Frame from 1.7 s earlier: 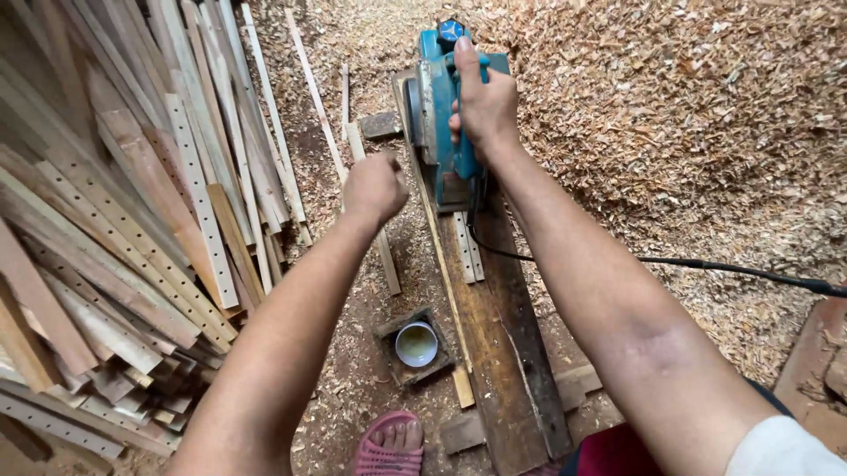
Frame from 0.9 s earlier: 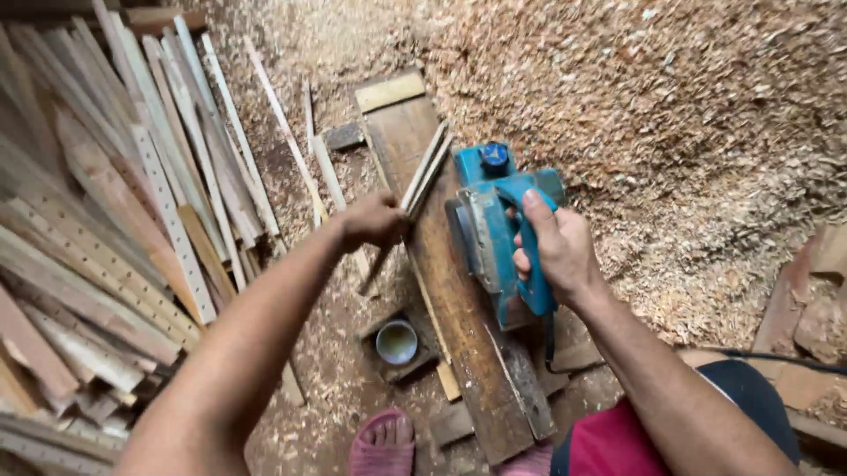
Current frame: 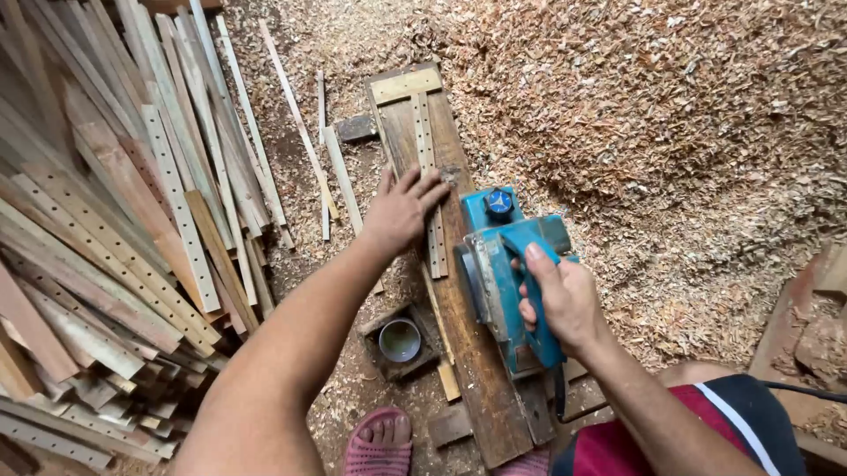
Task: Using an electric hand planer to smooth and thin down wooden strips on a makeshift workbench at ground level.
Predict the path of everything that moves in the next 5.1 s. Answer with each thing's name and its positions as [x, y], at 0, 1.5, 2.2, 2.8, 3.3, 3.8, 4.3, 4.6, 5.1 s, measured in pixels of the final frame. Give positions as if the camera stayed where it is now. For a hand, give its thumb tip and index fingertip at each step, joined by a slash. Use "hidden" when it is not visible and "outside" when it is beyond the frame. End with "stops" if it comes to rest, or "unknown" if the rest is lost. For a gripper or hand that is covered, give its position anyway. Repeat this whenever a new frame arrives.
blue electric hand planer: [513, 280] [451, 212] [418, 123] [500, 182] [487, 175] [458, 227] [407, 119] [476, 139] [456, 148]
pair of wooden strips with drilled holes: [429, 185] [416, 115] [416, 115] [431, 188] [403, 203] [383, 203] [383, 203] [383, 203] [392, 176]
left hand: [411, 212]/[448, 187] [353, 159]/[357, 106] [326, 178]/[339, 119] [448, 195]/[425, 198] [433, 211]/[413, 207] [380, 152]/[376, 163] [366, 184]/[376, 189] [410, 180]/[407, 183] [411, 185]/[400, 188]
right hand: [531, 242]/[519, 282] [458, 171]/[457, 216] [421, 58]/[420, 101] [524, 118]/[508, 160] [512, 104]/[497, 152] [466, 185]/[468, 230] [409, 48]/[412, 99] [485, 62]/[475, 108] [471, 80]/[464, 126]

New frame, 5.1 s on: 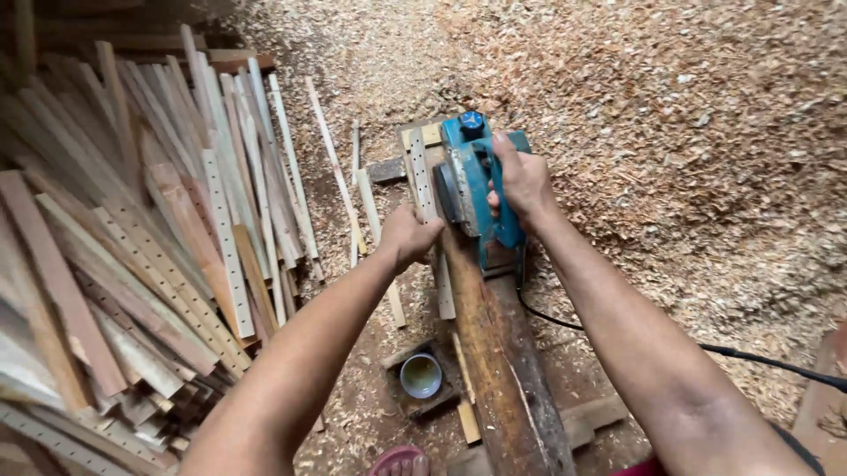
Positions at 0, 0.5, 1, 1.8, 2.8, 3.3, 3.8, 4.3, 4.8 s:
blue electric hand planer: [480, 192] [487, 190] [487, 190] [487, 190] [487, 190] [482, 195] [540, 305] [495, 337] [492, 344]
pair of wooden strips with drilled holes: [431, 222] hidden hidden hidden [452, 275] [424, 242] [448, 228] [447, 219] [444, 216]
left hand: [437, 225]/[426, 228] [470, 194]/[446, 187] [491, 217]/[475, 208] [515, 190]/[487, 196] [440, 229]/[418, 192] [442, 233]/[432, 207] [452, 209]/[442, 184] [465, 199]/[449, 170] [455, 201]/[454, 176]
right hand: [496, 133]/[488, 172] [483, 284]/[472, 301] [478, 322]/[467, 319] [486, 331]/[511, 341] [504, 260]/[503, 262] [500, 135]/[488, 172] [555, 267]/[545, 313] [509, 339]/[509, 373] [504, 343]/[486, 360]

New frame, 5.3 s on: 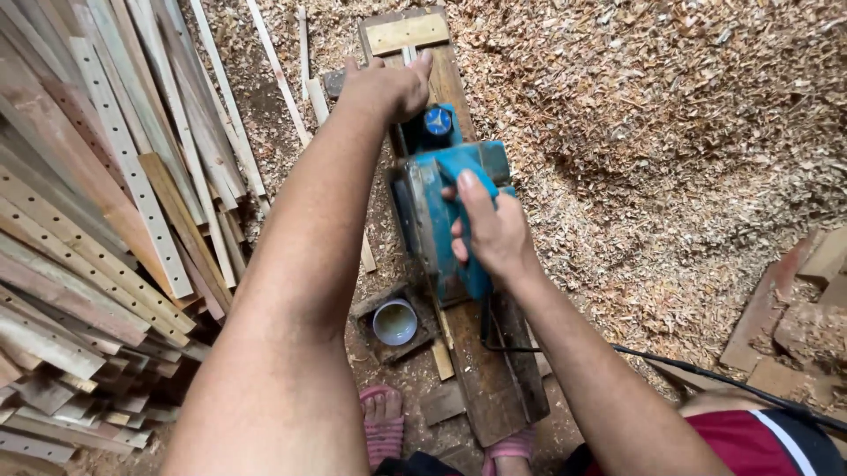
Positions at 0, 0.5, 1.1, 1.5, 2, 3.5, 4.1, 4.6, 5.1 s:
blue electric hand planer: [447, 209] [471, 296] [428, 135] [420, 54] [517, 239] [423, 86] [535, 199] [491, 222] [507, 296]
pair of wooden strips with drilled holes: [412, 59] [424, 143] [441, 244] [441, 244] [427, 166] [438, 219] [431, 158] [403, 184] [432, 154]
left hand: [433, 63]/[427, 48] [426, 76]/[428, 51] [342, 20]/[349, 37] [325, 112]/[320, 48] [450, 171]/[438, 122] [345, 75]/[349, 93] [437, 174]/[427, 181] [408, 191]/[392, 171] [446, 139]/[427, 130]
right hand: [468, 178]/[443, 203] [495, 311]/[474, 325] [448, 84]/[437, 133] outside/[423, 19] [566, 193]/[525, 225] [449, 15]/[430, 69] [589, 124]/[547, 166] [532, 178]/[503, 209] [545, 296]/[516, 313]

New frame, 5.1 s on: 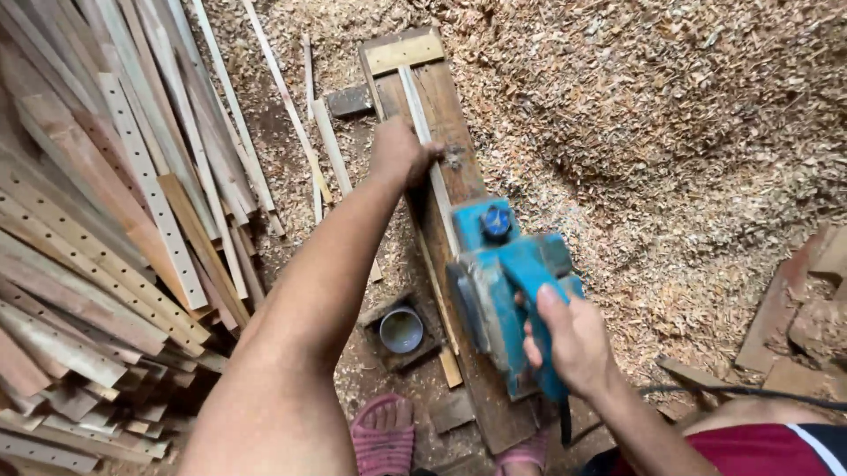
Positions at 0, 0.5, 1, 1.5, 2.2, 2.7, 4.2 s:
blue electric hand planer: [510, 297] [464, 244] [458, 241] [412, 90] [473, 126] [436, 131] [436, 131]
pair of wooden strips with drilled holes: [430, 161] [422, 113] [414, 94] [442, 218] [401, 164] [272, 189] [101, 202]
left hand: [446, 148]/[427, 140] [430, 153]/[435, 109] [430, 115]/[429, 98] [332, 117]/[332, 93] [408, 177]/[401, 179] [296, 204]/[286, 199] [372, 212]/[351, 218]
right hand: [545, 294]/[519, 313] [491, 232]/[477, 265] [475, 216]/[468, 264] [426, 14]/[423, 74] [500, 41]/[481, 89] [411, 104]/[425, 77] [382, 230]/[386, 215]

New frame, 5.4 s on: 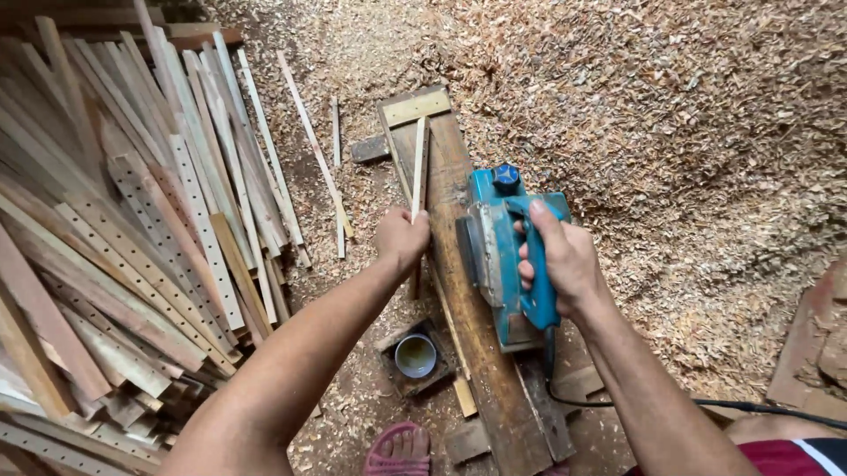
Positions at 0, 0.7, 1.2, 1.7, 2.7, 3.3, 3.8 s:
blue electric hand planer: [512, 258] [490, 341] [462, 277] [451, 271] [510, 268] [516, 298] [497, 323]
pale wooden strip: [418, 208] [431, 195] [426, 161] [423, 168] [430, 204] [427, 209] [430, 200]
left hand: [428, 218]/[419, 231] [451, 195]/[436, 145] [441, 170]/[445, 155] [429, 127]/[420, 140] [452, 206]/[428, 199] [443, 213]/[423, 206] [441, 199]/[435, 196]
right hand: [534, 205]/[518, 233] [509, 355]/[501, 377] [492, 253]/[466, 276] [463, 264]/[454, 293] [545, 211]/[523, 242] [551, 248]/[527, 276] [528, 313]/[507, 326]

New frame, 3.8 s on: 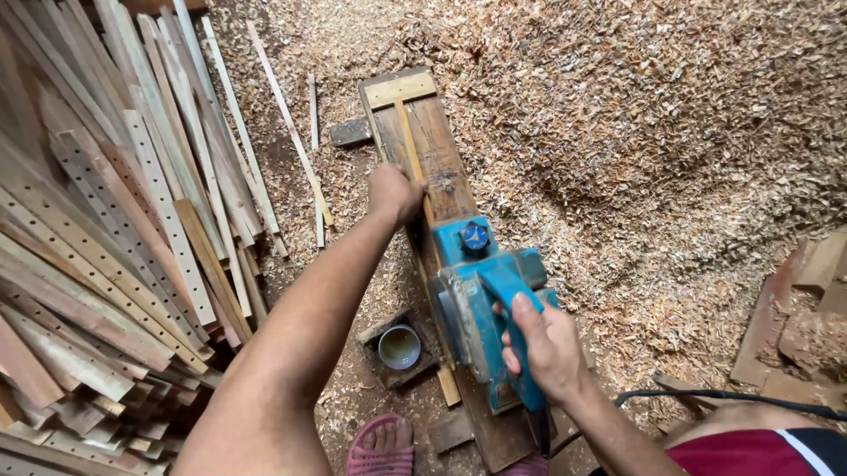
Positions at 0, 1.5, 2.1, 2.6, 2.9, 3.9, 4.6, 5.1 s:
blue electric hand planer: [488, 315] [403, 120] [509, 215] [464, 195] [422, 160] stops
pale wooden strip: [420, 188] [429, 237] [424, 187] [398, 192] [365, 185] [86, 255] [111, 258] [111, 258]
yellow-brown wooden strip: [213, 268] [213, 268] [213, 268] [213, 268] [213, 268] [233, 268] [331, 238] [393, 212]
left hand: [427, 186]/[421, 183] [339, 167]/[353, 140] [432, 218]/[425, 226] [402, 219]/[396, 221] [383, 213]/[384, 219] [138, 293]/[115, 283] [333, 213]/[328, 219] [393, 187]/[385, 188]
right hand: [520, 305]/[496, 318] [414, 56]/[410, 108] [541, 154]/[516, 191] [480, 131]/[468, 174] [432, 102]/[430, 143] [248, 350]/[265, 341] [362, 293]/[355, 286] [441, 105]/[423, 140]

